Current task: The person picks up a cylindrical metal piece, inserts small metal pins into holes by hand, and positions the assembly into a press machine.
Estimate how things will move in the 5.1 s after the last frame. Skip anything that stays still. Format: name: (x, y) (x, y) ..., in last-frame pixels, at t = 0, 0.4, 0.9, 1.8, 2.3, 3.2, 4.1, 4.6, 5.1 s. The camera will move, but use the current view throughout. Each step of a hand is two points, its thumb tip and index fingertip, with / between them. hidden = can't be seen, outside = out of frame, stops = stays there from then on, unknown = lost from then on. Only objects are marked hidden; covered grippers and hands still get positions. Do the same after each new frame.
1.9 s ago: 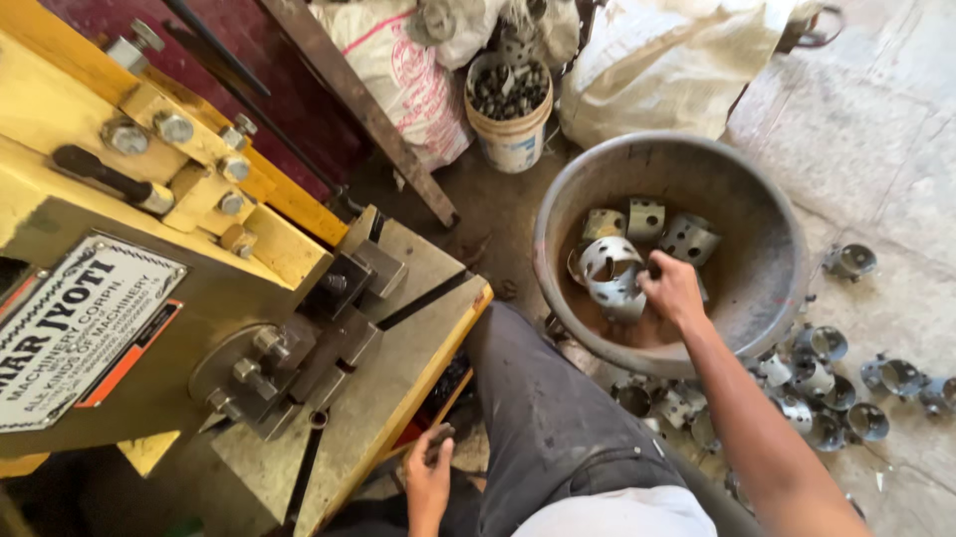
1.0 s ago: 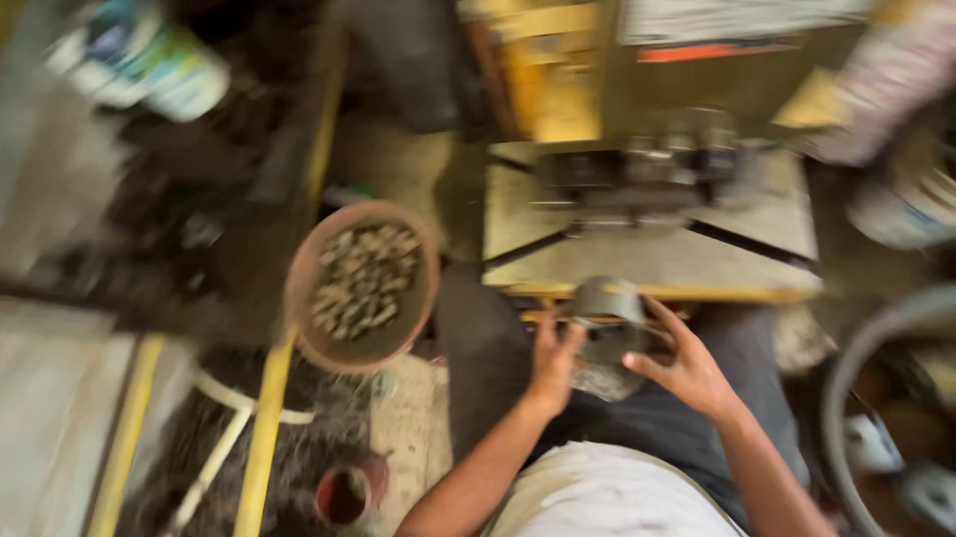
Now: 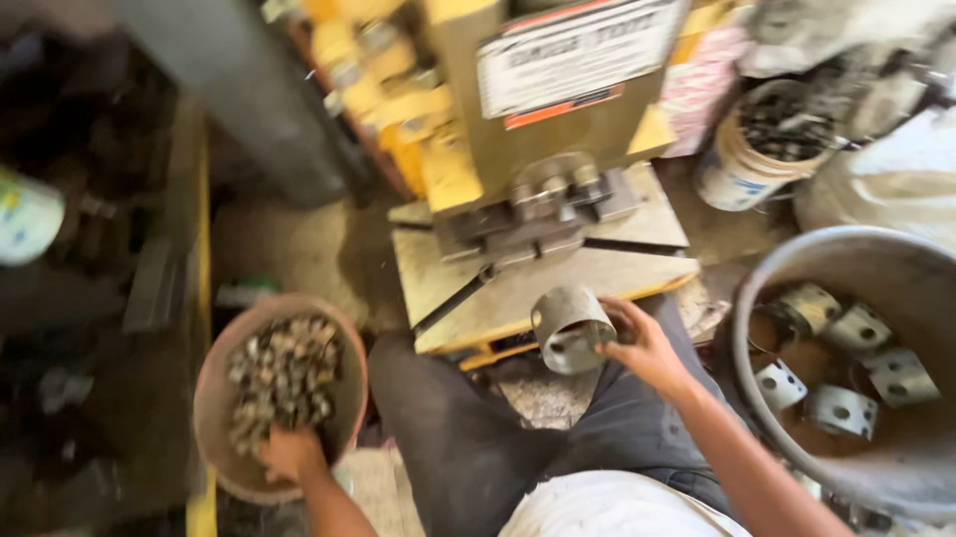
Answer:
perforated metal cylinder: (574, 330) (554, 220) (536, 213) (542, 218) (541, 219) (539, 220) (543, 220) (543, 231) (551, 328)
small metal pin: hidden (376, 389) (495, 236) hidden hidden hidden hidden hidden hidden
left hand: (300, 420)/(278, 418) (394, 383)/(360, 384) (512, 243)/(493, 224) (530, 203)/(509, 197) (530, 204)/(510, 196) (522, 225)/(506, 210) (532, 237)/(519, 215) (529, 253)/(486, 216) (387, 356)/(362, 353)
right hand: (602, 351)/(596, 300) (565, 243)/(576, 194) (559, 227)/(565, 180) (553, 227)/(559, 181) (559, 218)/(563, 180) (554, 218)/(560, 184) (553, 215)/(560, 181) (560, 240)/(581, 179) (570, 345)/(573, 302)

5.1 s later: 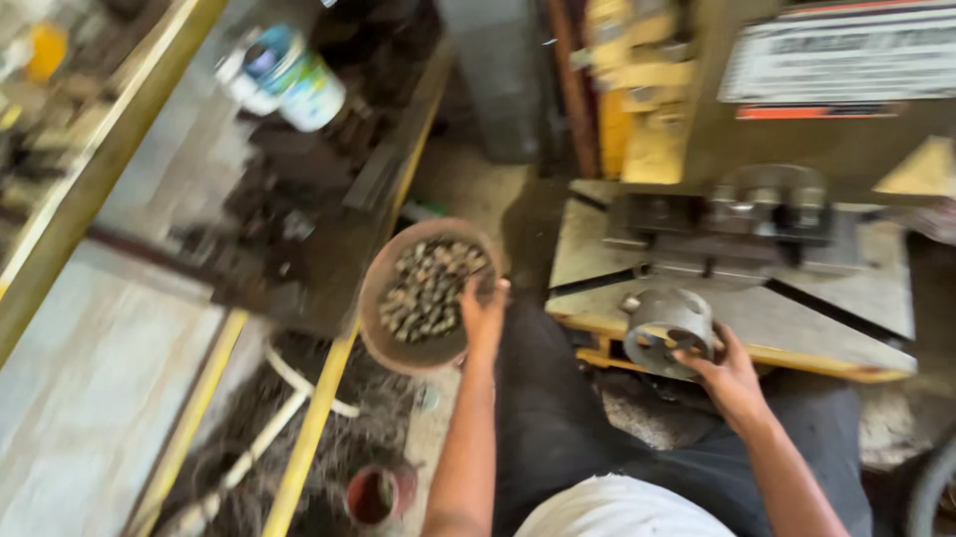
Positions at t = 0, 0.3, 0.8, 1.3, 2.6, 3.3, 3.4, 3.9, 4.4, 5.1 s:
perforated metal cylinder: (668, 330) (679, 327) (714, 272) (720, 217) (722, 226) stops
small metal pin: hidden hidden (446, 311) (584, 247) hidden hidden hidden hidden hidden hidden
left hand: (507, 283)/(488, 272) (466, 330)/(438, 313) (456, 309)/(439, 298) (598, 257)/(589, 238) (722, 206)/(704, 190) (705, 203)/(690, 193) (692, 205)/(679, 187) (711, 213)/(698, 202) (704, 239)/(688, 198) (691, 244)/(686, 208)
right hand: (680, 353)/(704, 317) (689, 351)/(707, 315) (715, 301)/(758, 262) (729, 232)/(762, 194) (728, 236)/(759, 196) (735, 230)/(763, 194) (733, 229)/(767, 194) (731, 233)/(760, 204) (729, 230)/(757, 206) (731, 242)/(779, 194)

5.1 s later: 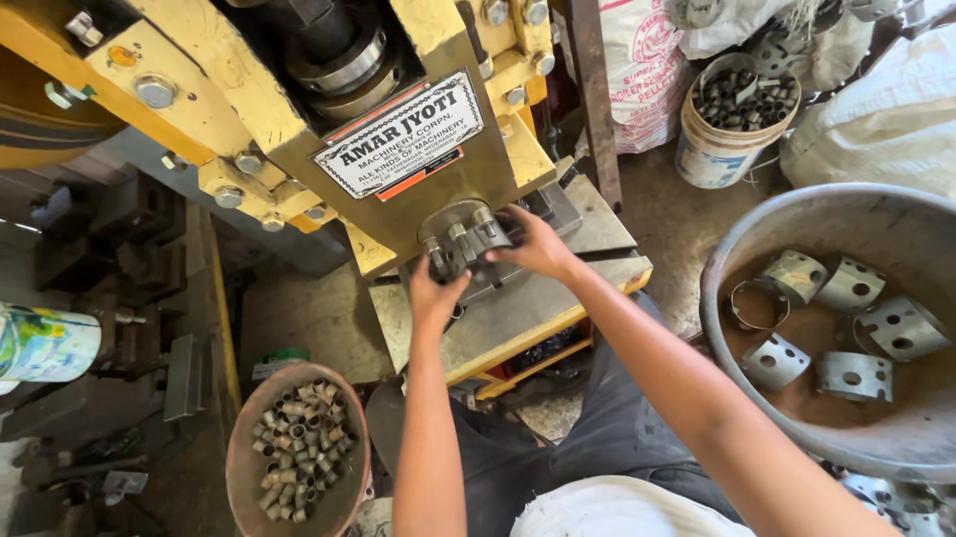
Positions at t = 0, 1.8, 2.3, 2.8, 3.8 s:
perforated metal cylinder: (478, 248) (509, 286) (501, 262) (479, 252) (478, 243)
small metal pin: hidden hidden (332, 443) (430, 273) hidden
right hand: (489, 258)/(498, 204) (527, 310)/(539, 262) (519, 283)/(529, 237) (492, 260)/(496, 219) (484, 246)/(487, 207)

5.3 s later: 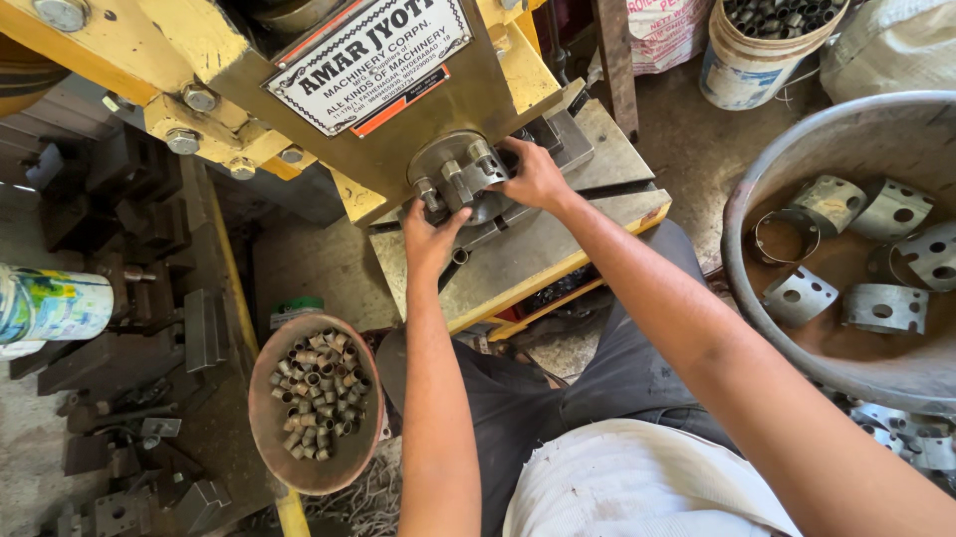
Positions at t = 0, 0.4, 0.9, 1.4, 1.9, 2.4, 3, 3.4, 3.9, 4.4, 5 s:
perforated metal cylinder: (476, 185) (475, 187) (475, 187) (486, 205) (518, 271) (507, 335) (534, 331) (524, 251) (471, 185) (484, 186) (485, 187)
small metal pin: hidden hidden hidden hidden hidden hidden hidden (332, 410) (403, 255) hidden hidden
left hand: (469, 210)/(448, 190) (467, 210)/(448, 195) (467, 210)/(446, 191) (477, 225)/(444, 203) (482, 262)/(470, 237) (484, 334)/(462, 315) (354, 424)/(348, 419) (335, 402)/(319, 406) (423, 260)/(402, 242) (459, 176)/(447, 185) (462, 176)/(445, 183)
right hand: (489, 187)/(493, 147) (487, 186)/(492, 150) (487, 187)/(491, 152) (500, 213)/(499, 160) (541, 257)/(537, 233) (542, 355)/(530, 284) (564, 342)/(549, 295) (552, 269)/(549, 214) (497, 190)/(493, 151) (493, 192)/(500, 139) (494, 184)/(494, 146)

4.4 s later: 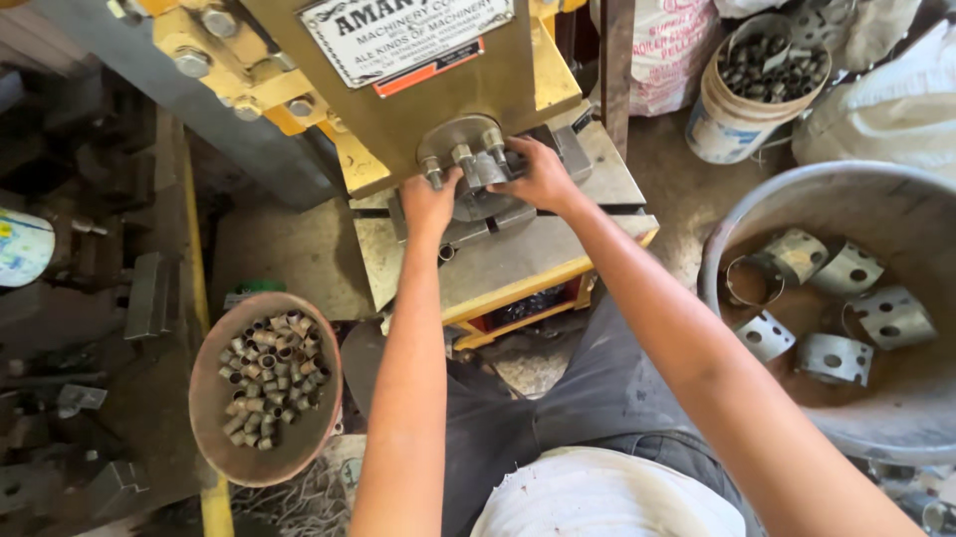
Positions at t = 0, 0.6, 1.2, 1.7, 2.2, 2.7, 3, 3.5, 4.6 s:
perforated metal cylinder: (482, 183) (482, 185) (484, 187) (486, 184) (483, 182) (482, 183) (482, 184) (483, 187) (650, 282)
left hand: (459, 170)/(445, 178) (461, 172)/(442, 178) (473, 166)/(455, 165) (465, 179)/(450, 169) (466, 202)/(447, 175) (465, 202)/(447, 176) (464, 203)/(445, 175) (464, 205)/(450, 181) (527, 277)/(529, 272)
right hand: (491, 190)/(505, 141) (493, 182)/(499, 145) (494, 180)/(501, 144) (495, 180)/(504, 144) (490, 181)/(502, 144) (491, 181)/(502, 148) (490, 181)/(499, 146) (492, 184)/(501, 140) (681, 299)/(665, 296)

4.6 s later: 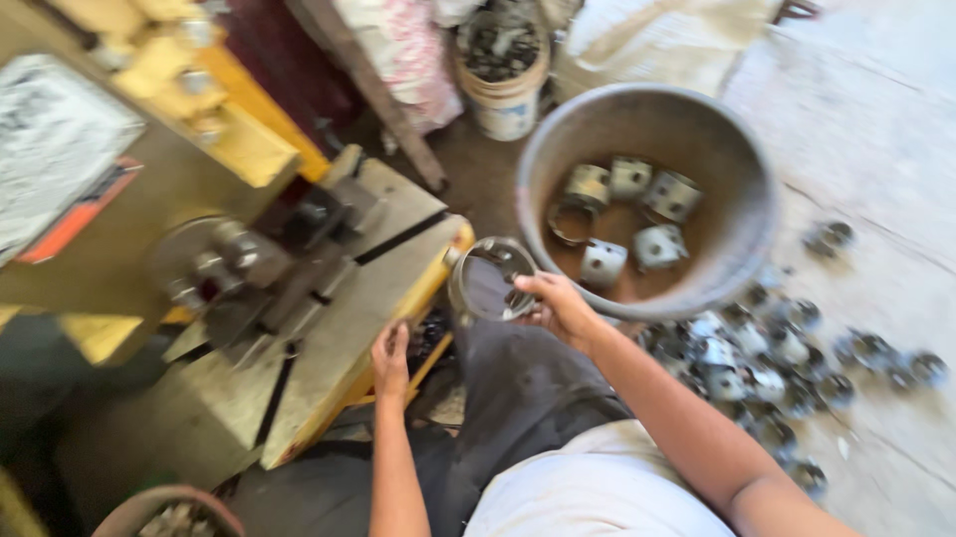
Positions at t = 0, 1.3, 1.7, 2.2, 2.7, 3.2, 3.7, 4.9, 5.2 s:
perforated metal cylinder: (493, 279) (748, 377) (754, 380) hidden hidden hidden hidden hidden hidden
perforated metal cylinder: (602, 263) (602, 263) (602, 263) (602, 263) (605, 243) (396, 352) (388, 461) (279, 292) (280, 278)
small metal pin: hidden hidden hidden hidden hidden hidden hidden (221, 503) (227, 315)
left hand: (403, 327)/(405, 319) (462, 394)/(454, 390) (464, 388)/(451, 378) (465, 388)/(451, 374) (447, 364)/(435, 350) (369, 370)/(379, 332) (321, 468)/(382, 415) (239, 477)/(209, 496) (252, 312)/(221, 306)
right hand: (521, 280)/(513, 281) (754, 376)/(728, 383) (788, 362)/(773, 367) (640, 233)/(645, 230) (615, 224)/(619, 214) (448, 358)/(437, 332) (434, 422)/(391, 382) (319, 284)/(302, 231) (313, 263)/(306, 231)

